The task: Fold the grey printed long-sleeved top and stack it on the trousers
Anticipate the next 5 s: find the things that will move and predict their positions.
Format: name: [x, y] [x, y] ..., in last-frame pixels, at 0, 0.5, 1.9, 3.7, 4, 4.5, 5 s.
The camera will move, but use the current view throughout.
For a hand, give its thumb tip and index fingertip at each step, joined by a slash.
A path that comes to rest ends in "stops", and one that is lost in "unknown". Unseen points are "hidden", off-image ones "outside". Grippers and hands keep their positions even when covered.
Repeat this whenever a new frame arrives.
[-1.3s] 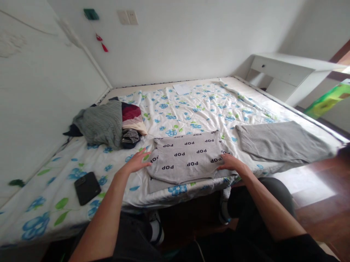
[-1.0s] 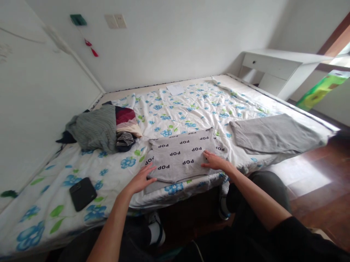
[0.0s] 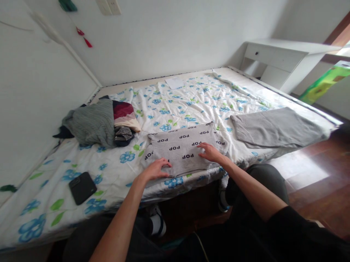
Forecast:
left hand: [169, 175]/[171, 169] [164, 168]/[164, 168] [151, 177]/[148, 178] [161, 150]/[159, 141] [162, 151]/[159, 145] stops
right hand: [200, 154]/[196, 147] [198, 173]/[195, 172] [205, 167]/[204, 169] [180, 148]/[179, 140] [161, 143]/[162, 135] [178, 139]/[177, 133] [206, 129]/[206, 129]

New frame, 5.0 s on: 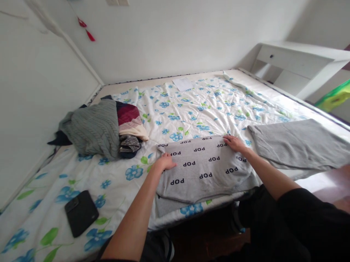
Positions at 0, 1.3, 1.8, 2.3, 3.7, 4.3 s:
right hand: [224, 140]/[223, 139] [222, 136]/[225, 138] [222, 137]/[226, 139] [228, 142]/[233, 141] [231, 143]/[235, 143] [234, 145]/[237, 144]

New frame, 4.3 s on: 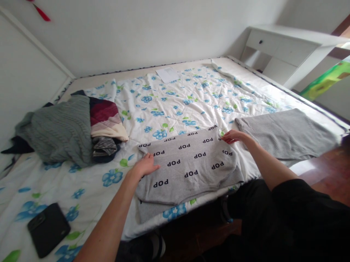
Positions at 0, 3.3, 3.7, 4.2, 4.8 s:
grey POP-printed long-sleeved top: [186, 164] [188, 174] [187, 171] [188, 168] [189, 166]
left hand: [158, 166]/[154, 158] [142, 214]/[134, 220] [178, 208]/[176, 206] [181, 201]/[179, 202] [181, 195]/[182, 194]
right hand: [220, 141]/[222, 140] [241, 169]/[243, 166] [213, 188]/[211, 184] [206, 190]/[203, 187] [197, 188]/[192, 183]

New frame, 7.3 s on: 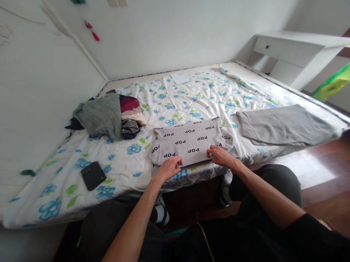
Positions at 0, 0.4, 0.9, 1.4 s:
right hand: [214, 159]/[208, 158] [216, 161]/[210, 162] [212, 162]/[210, 165] [212, 166]/[210, 167]

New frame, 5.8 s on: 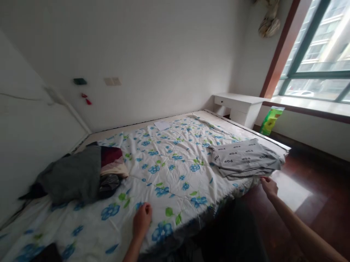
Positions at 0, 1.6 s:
left hand: [151, 209]/[152, 209] [95, 193]/[91, 196]

